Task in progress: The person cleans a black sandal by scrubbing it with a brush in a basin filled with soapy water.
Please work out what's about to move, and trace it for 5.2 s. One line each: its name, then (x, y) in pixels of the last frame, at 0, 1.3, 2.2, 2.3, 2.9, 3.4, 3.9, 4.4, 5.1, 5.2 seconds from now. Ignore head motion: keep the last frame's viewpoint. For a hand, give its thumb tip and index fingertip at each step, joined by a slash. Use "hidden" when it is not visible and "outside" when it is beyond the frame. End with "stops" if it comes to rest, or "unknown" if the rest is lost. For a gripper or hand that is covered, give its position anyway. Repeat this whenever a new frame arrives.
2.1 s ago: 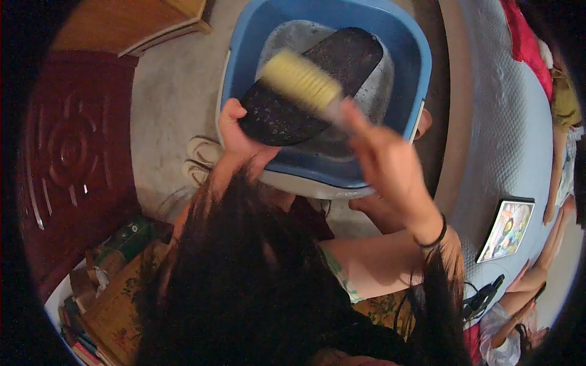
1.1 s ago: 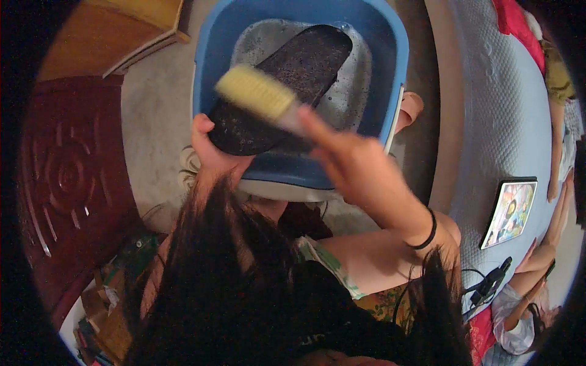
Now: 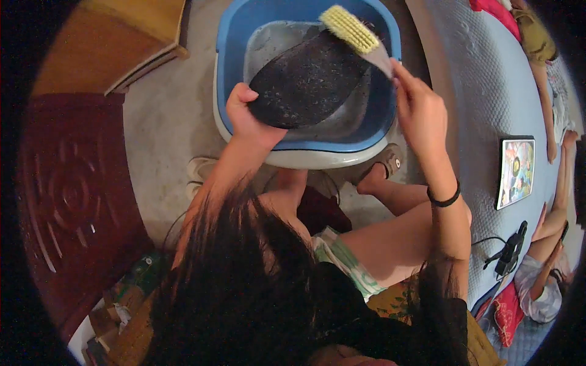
black sandal: (314, 77) (306, 67) (309, 68) (300, 63) (309, 73) (304, 81) (294, 81) (291, 82) stops
pink scrub brush: (376, 55) (337, 80) (351, 65) (311, 101) (334, 99) (352, 66) (319, 93) (330, 70) (312, 78) (320, 66)
left hand: (246, 91)/(287, 64) (240, 90)/(269, 64) (256, 71)/(283, 53) (245, 78)/(267, 59) (257, 99)/(286, 75) (262, 96)/(296, 74) (248, 103)/(275, 79) (244, 98)/(275, 76) stops
right hand: (395, 83)/(393, 60) (363, 109)/(355, 79) (382, 80)/(374, 62) (360, 119)/(341, 103) (376, 123)/(355, 100) (387, 90)/(374, 65) (358, 107)/(336, 84) (369, 89)/(350, 69) (353, 92)/(334, 71) (354, 89)/(336, 67)

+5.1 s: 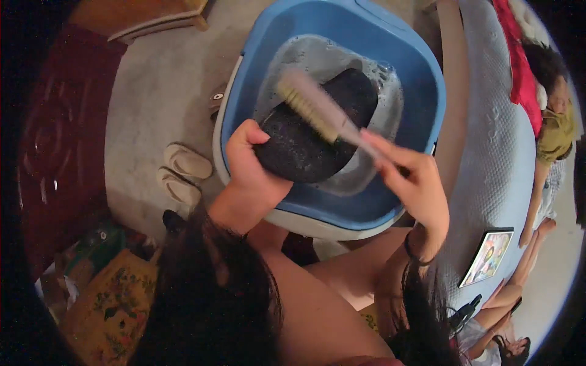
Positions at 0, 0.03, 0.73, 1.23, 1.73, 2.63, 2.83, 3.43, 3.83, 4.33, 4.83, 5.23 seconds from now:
pink scrub brush: (346, 130) (359, 120) (341, 150) (393, 121) (359, 139) (351, 184) (358, 134) (346, 174) (343, 154) (338, 171) (348, 162) (363, 161)
left hand: (261, 126)/(301, 106) (263, 125)/(303, 105) (255, 128)/(300, 106) (270, 124)/(311, 106) (268, 129)/(305, 110) (274, 130)/(314, 110) (269, 133)/(309, 109) (269, 134)/(308, 106) (268, 134)/(306, 111) (271, 135)/(305, 107) (280, 134)/(317, 108) (282, 135)/(316, 107)
right hand: (383, 164)/(373, 134) (385, 160)/(376, 129) (383, 183)/(372, 154) (403, 163)/(398, 131) (388, 178)/(380, 144) (376, 235)/(372, 195) (362, 183)/(365, 147) (357, 224)/(358, 181) (347, 205)/(351, 157) (344, 226)/(348, 170) (335, 219)/(330, 188) (349, 203)/(350, 174)

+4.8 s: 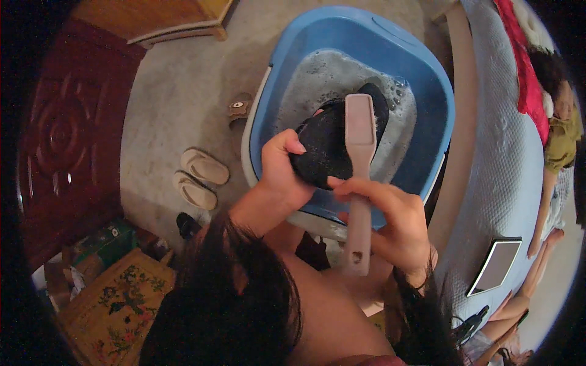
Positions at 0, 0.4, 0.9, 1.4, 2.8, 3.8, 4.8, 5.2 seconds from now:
pink scrub brush: (361, 167) (375, 166) (371, 167) (369, 181) (354, 164) (359, 170) (377, 175) (361, 219)
left hand: (298, 141)/(332, 118) (299, 143)/(331, 117) (294, 141)/(332, 124) (293, 141)/(329, 122) (312, 142)/(339, 118) (304, 139)/(338, 123) (303, 139)/(332, 120) (297, 141)/(330, 129)
right hand: (348, 221)/(344, 192) (362, 204)/(363, 177) (320, 242)/(361, 207) (339, 246)/(372, 217) (343, 218)/(351, 206) (345, 233)/(359, 216) (358, 228)/(392, 213) (353, 286)/(378, 270)

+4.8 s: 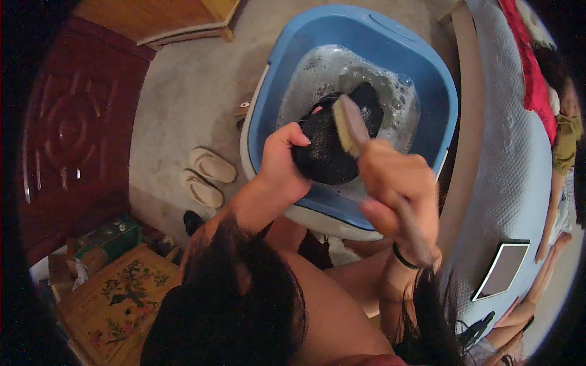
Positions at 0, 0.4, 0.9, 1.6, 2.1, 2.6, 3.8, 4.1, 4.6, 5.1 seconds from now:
black sandal: (338, 135) (345, 134) (353, 131) (329, 138) (323, 135) (338, 134) (338, 132) (335, 130) (332, 132) (331, 128)
pink scrub brush: (374, 163) (357, 208) (362, 177) (352, 154) (335, 157) (352, 166) (342, 187) (355, 195) (346, 214) (337, 202)
left hand: (305, 132)/(335, 115) (300, 134)/(333, 124) (302, 134)/(336, 119) (308, 136)/(334, 114) (301, 135)/(331, 116) (311, 138)/(334, 115) (302, 135)/(331, 120) (305, 134)/(334, 116) (304, 138)/(330, 113) (297, 134)/(325, 122)
right hand: (353, 216)/(389, 203) (347, 276)/(373, 261) (333, 240)/(344, 227) (348, 209)/(359, 193) (330, 221)/(349, 206) (332, 233)/(352, 215) (328, 251)/(349, 241) (365, 279)/(378, 252) (361, 282)/(371, 260) (345, 281)/(365, 260)

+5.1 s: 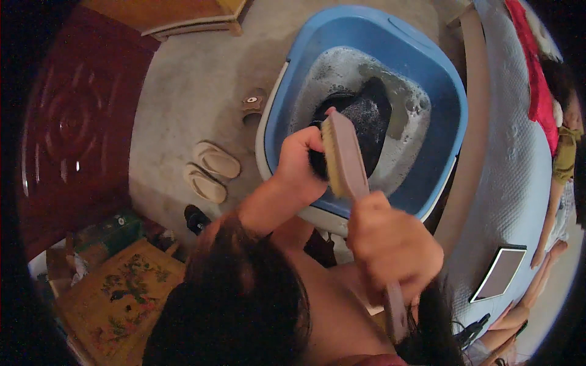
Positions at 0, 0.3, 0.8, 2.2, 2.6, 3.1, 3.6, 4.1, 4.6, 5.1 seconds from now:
black sandal: (351, 131) (361, 133) (350, 132) (364, 135) (356, 135) (347, 134) (358, 134) (358, 133) (354, 135) (365, 134)
pink scrub brush: (363, 209) (377, 177) (368, 202) (379, 188) (358, 157) (355, 166) (367, 171) (362, 183) (369, 218) (363, 191)
left hand: (317, 135)/(345, 125) (321, 138)/(348, 127) (321, 136)/(348, 122) (318, 139)/(350, 132) (320, 138)/(352, 134) (327, 134)/(356, 128) (321, 137)/(355, 126) (322, 141)/(351, 121) (324, 144)/(347, 118) (331, 145)/(361, 128)
right hand: (369, 284)/(388, 265) (355, 248)/(372, 235) (366, 278)/(386, 263) (359, 246)/(377, 236) (339, 222)/(356, 207) (349, 236)/(368, 226) (349, 242)/(364, 224) (342, 242)/(351, 235) (360, 278)/(386, 270) (353, 253)/(371, 239)

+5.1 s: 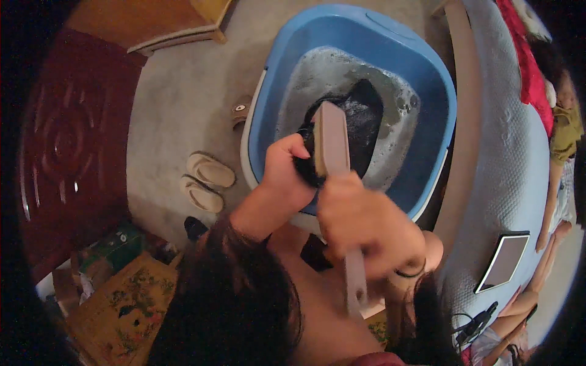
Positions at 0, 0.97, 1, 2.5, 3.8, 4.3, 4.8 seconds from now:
pink scrub brush: (341, 193) (357, 184) (350, 170) (360, 163) (362, 223) (358, 209) (365, 176)
left hand: (309, 150)/(338, 129) (301, 151)/(323, 123) (300, 151)/(323, 124) (302, 152)/(324, 118) (299, 151)/(322, 127) (299, 152)/(321, 123) (302, 150)/(329, 122)
right hand: (336, 253)/(352, 239) (362, 251)/(371, 234) (345, 223)/(357, 211) (354, 221)/(367, 206) (376, 297)/(394, 276) (366, 272)/(387, 255) (357, 242)/(374, 219)

